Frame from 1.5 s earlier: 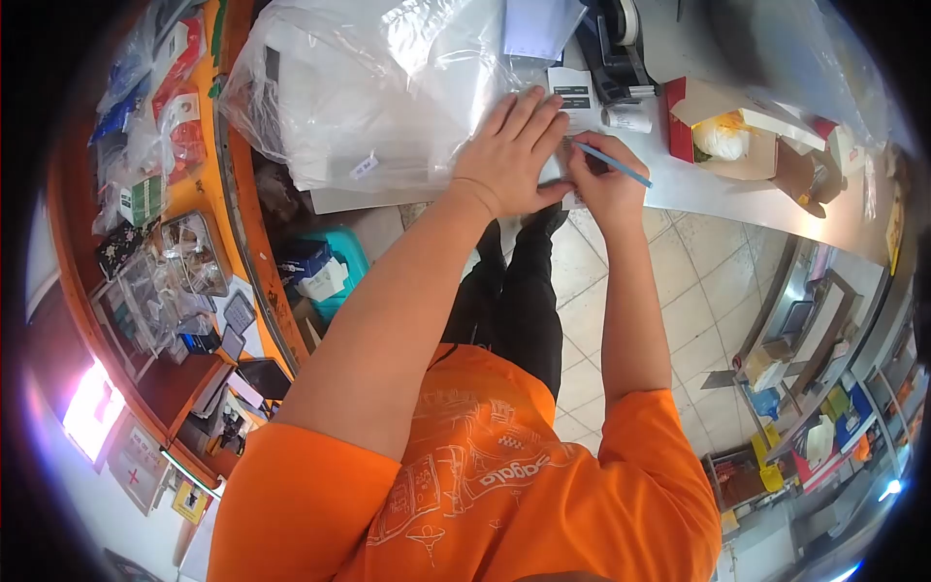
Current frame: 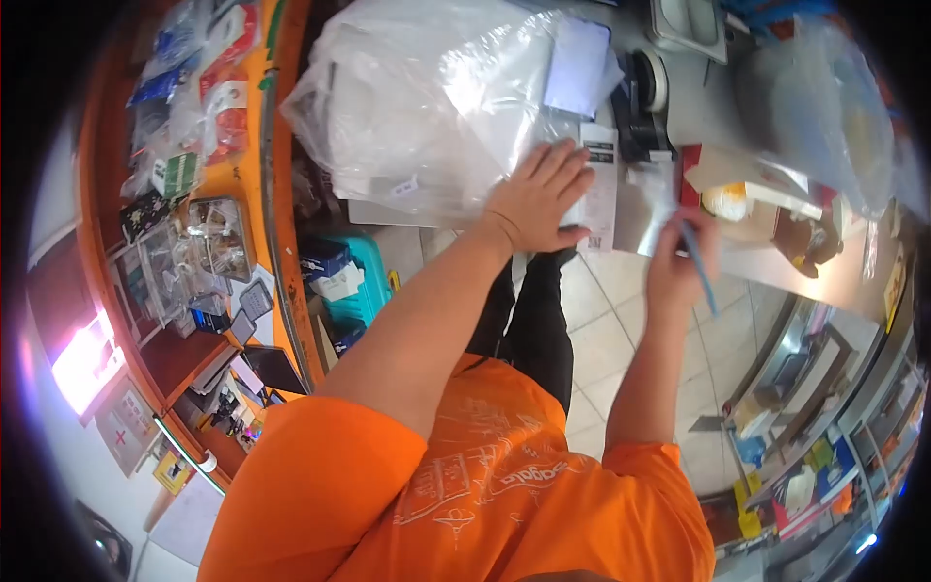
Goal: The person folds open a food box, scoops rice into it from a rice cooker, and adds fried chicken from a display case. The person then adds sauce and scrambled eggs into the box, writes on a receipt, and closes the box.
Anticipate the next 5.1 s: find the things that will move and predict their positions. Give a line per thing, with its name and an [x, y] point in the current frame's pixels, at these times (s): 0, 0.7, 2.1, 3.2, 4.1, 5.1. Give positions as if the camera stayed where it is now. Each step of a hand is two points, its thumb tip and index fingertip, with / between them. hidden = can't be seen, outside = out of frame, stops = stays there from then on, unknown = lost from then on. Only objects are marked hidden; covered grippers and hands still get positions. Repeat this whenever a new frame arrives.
blue pen: [697, 263] [688, 83] stops
brown kraft food box: [804, 239] [804, 239] [731, 313] [646, 218] [657, 248] [648, 229]
left hand: [583, 228]/[588, 172] [584, 226]/[595, 174] [581, 229]/[580, 172] [638, 271]/[593, 187] [595, 241]/[615, 195] [617, 259]/[607, 173]
right hand: [671, 220]/[678, 216] [794, 315]/[798, 314] [747, 323]/[739, 304] [683, 252]/[684, 230] [701, 251]/[683, 218] [650, 160]/[646, 127]

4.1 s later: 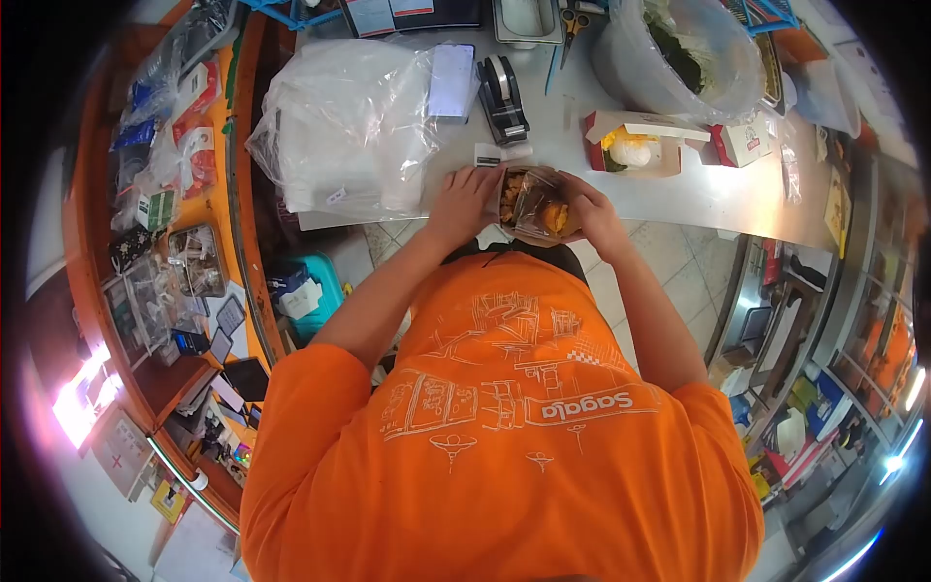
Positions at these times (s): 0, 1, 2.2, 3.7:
brown kraft food box: [535, 204] [524, 190] [492, 170] [495, 165]
left hand: [492, 214]/[499, 172] [509, 223]/[484, 156] [477, 208]/[448, 146] [474, 189]/[490, 163]
right hand: [577, 198]/[560, 178] [524, 139]/[517, 114] [534, 207]/[542, 173] [510, 158]/[522, 138]

